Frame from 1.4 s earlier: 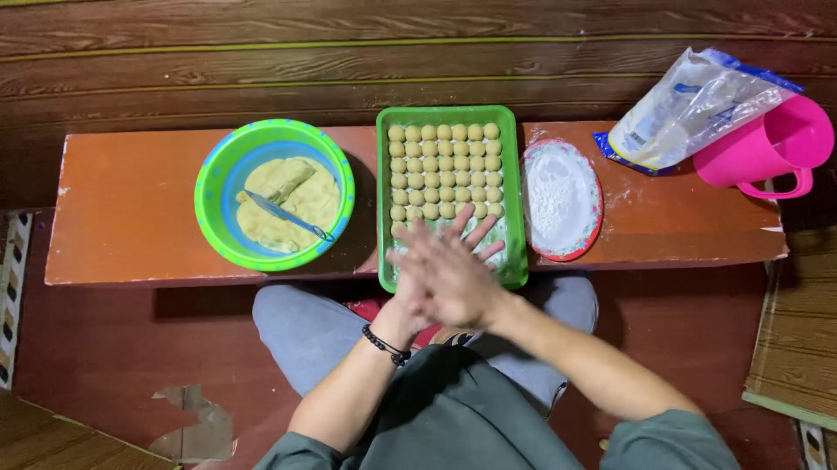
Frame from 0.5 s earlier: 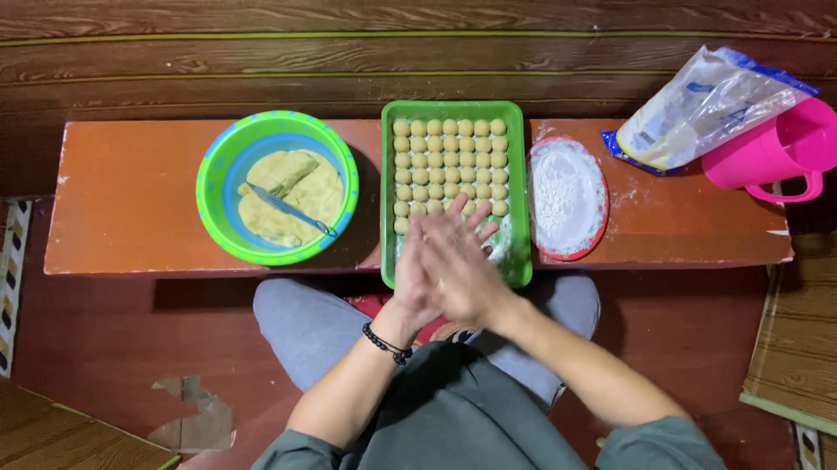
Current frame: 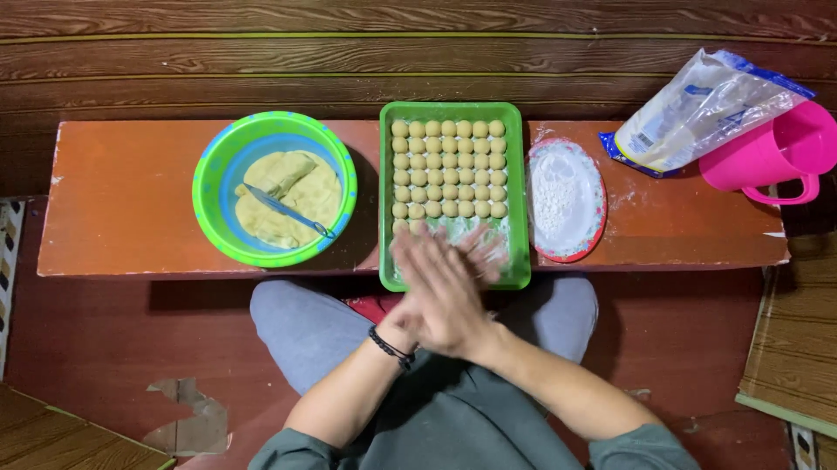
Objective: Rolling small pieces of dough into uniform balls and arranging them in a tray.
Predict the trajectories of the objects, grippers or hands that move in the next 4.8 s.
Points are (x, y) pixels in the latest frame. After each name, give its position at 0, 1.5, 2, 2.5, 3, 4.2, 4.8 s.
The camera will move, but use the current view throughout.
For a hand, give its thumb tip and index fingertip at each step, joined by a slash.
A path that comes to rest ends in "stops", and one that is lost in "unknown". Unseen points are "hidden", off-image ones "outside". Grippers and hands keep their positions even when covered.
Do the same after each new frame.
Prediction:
small piece of pale yellow dough: hidden (423, 272) hidden hidden hidden hidden (476, 257)
left hand: (429, 295)/(398, 242) (427, 221)/(457, 199) (427, 222)/(473, 229) (410, 214)/(469, 202) (437, 230)/(438, 244) (408, 203)/(463, 186) (458, 224)/(488, 225)
right hand: (411, 288)/(417, 219) (421, 281)/(408, 212) (429, 262)/(443, 194) (394, 316)/(398, 236) (461, 228)/(461, 223) (400, 324)/(398, 255) (468, 262)/(470, 242)

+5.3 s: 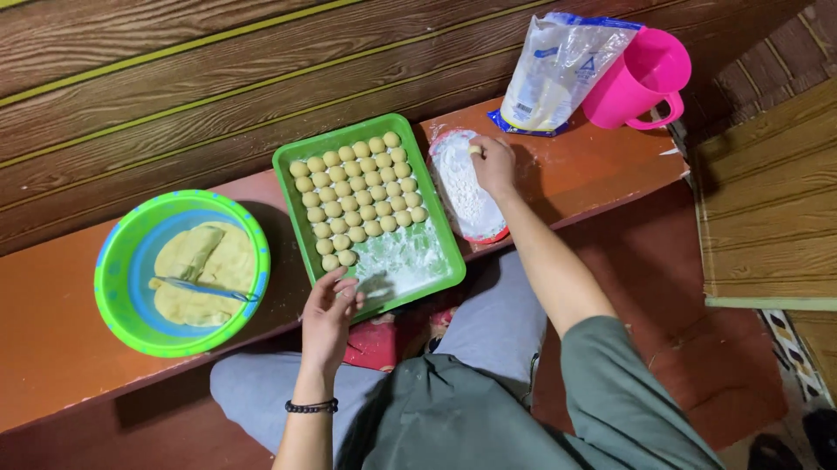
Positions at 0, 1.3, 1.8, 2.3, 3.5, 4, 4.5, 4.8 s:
small piece of pale yellow dough: (475, 149) hidden hidden hidden hidden hidden (371, 291) (364, 276)
left hand: (351, 289)/(344, 269) (307, 252)/(355, 215) (365, 273)/(392, 262) (292, 252)/(345, 229) (327, 251)/(358, 233) (318, 268)/(373, 240) (352, 269)/(377, 264) (356, 269)/(359, 259)
right hand: (471, 156)/(469, 143) (322, 343)/(308, 277) (334, 287)/(325, 234) (330, 314)/(309, 269) (323, 324)/(311, 258) (319, 363)/(302, 298) (359, 273)/(352, 226) (368, 277)/(356, 260)

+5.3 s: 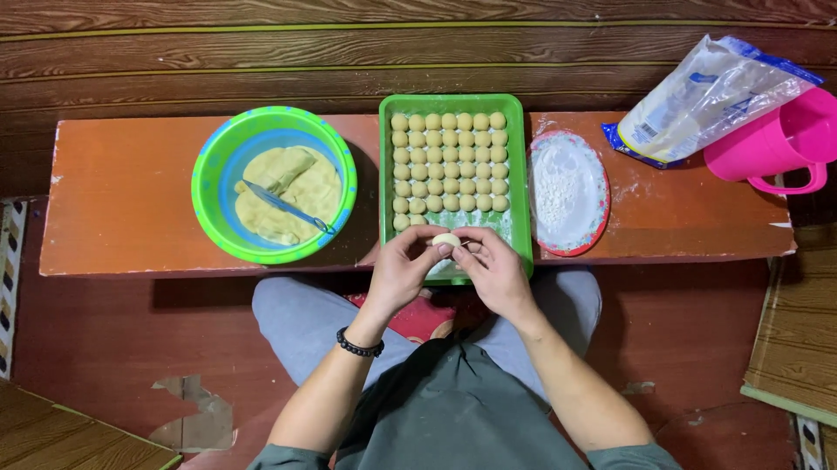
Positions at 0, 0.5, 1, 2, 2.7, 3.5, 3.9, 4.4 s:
left hand: (447, 249)/(444, 230) (446, 248)/(445, 231) (446, 252)/(444, 235) (454, 256)/(452, 235) (444, 254)/(447, 233) (451, 258)/(452, 239) (446, 255)/(450, 236) (430, 244)/(433, 229)
right hand: (454, 251)/(453, 233) (452, 250)/(453, 231) (456, 252)/(456, 234) (459, 248)/(457, 229) (464, 247)/(461, 230) (457, 253)/(456, 231) (476, 244)/(464, 227) (481, 241)/(476, 224)

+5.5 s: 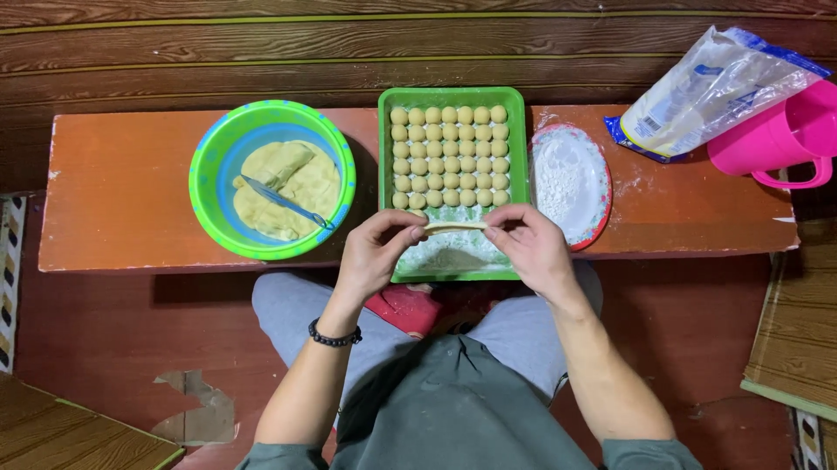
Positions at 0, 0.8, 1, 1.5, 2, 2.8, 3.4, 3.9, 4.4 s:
small piece of pale yellow dough: (455, 226) (474, 235) (474, 238) (478, 235) (480, 235) (445, 236) (446, 231) (455, 230) (452, 237)
left hand: (421, 231)/(423, 220) (472, 245)/(489, 238) (468, 254)/(485, 243) (450, 256)/(463, 246) (443, 260)/(457, 249) (434, 241)/(438, 221) (447, 232)/(437, 224) (444, 233)/(458, 223) (448, 249)/(455, 241)
right hand: (484, 232)/(487, 217) (487, 228)/(472, 218) (489, 229)/(476, 218) (502, 219)/(491, 206) (512, 214)/(501, 197) (465, 233)/(460, 218) (447, 249)/(440, 213) (464, 226)/(458, 208) (467, 237)/(466, 224)

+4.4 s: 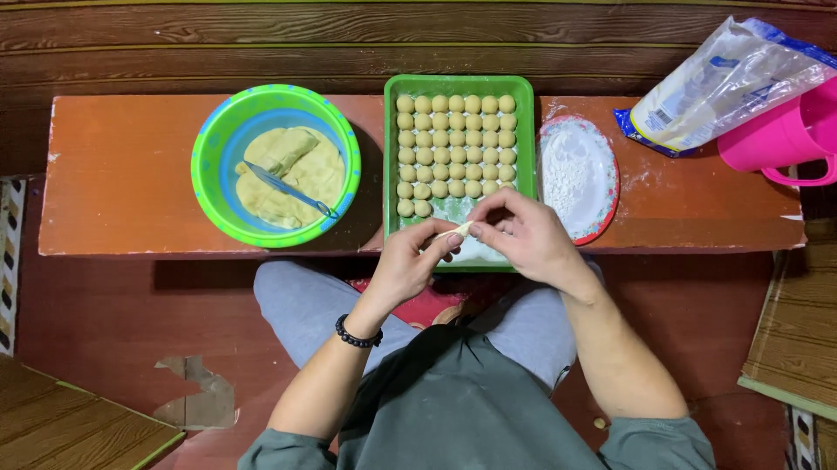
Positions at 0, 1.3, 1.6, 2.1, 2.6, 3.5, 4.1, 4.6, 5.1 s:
small piece of pale yellow dough: (460, 230) (472, 235) (478, 230) (475, 224) (461, 220) (457, 231) (466, 223) (465, 232) (457, 230)
left hand: (456, 241)/(463, 233) (463, 247)/(478, 245) (457, 250)/(470, 235) (448, 248)/(450, 231) (425, 240)/(432, 219) (439, 215)/(447, 204) (451, 232)/(465, 217) (459, 244)/(463, 232) (445, 244)/(449, 226)
right hand: (475, 230)/(475, 216) (483, 224)/(473, 217) (498, 208)/(487, 196) (507, 198)/(496, 189) (506, 203)/(499, 191) (467, 225)/(461, 208) (486, 213)/(478, 201) (473, 236)/(466, 218) (492, 229)/(478, 215)

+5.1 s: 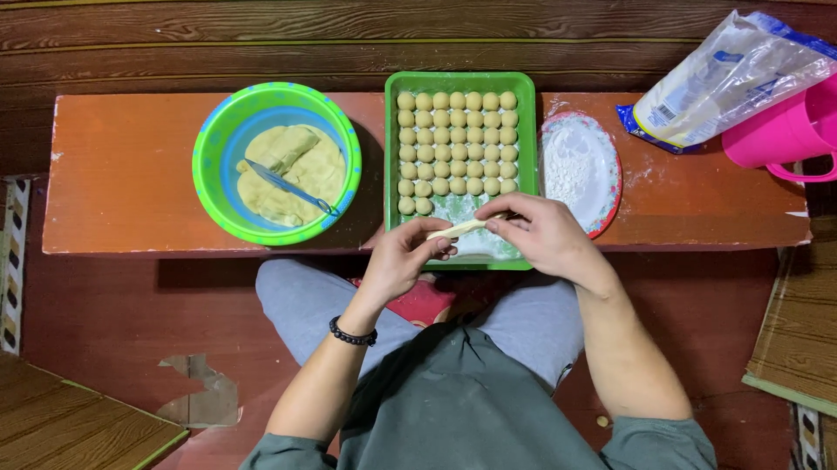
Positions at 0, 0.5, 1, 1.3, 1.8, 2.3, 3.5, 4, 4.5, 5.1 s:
small piece of pale yellow dough: (459, 228) (460, 219) (452, 227) (461, 223) (449, 244) (460, 236) (480, 226) (471, 214) (461, 225) (463, 233)
left hand: (447, 242)/(451, 224) (432, 236)/(431, 219) (451, 234)/(455, 212) (441, 226)/(444, 204) (465, 256)/(467, 240) (464, 248)/(473, 238) (455, 248)/(463, 237) (440, 233)/(443, 219) (440, 241)/(441, 221) (451, 245)/(455, 232)
right hand: (494, 227)/(480, 213) (501, 213)/(494, 197) (468, 231)/(460, 215) (468, 228)/(462, 208) (470, 242)/(462, 229) (479, 233)/(470, 222) (496, 221)/(489, 200) (506, 202)/(503, 183) (485, 220)/(480, 198) (456, 245)/(452, 224)

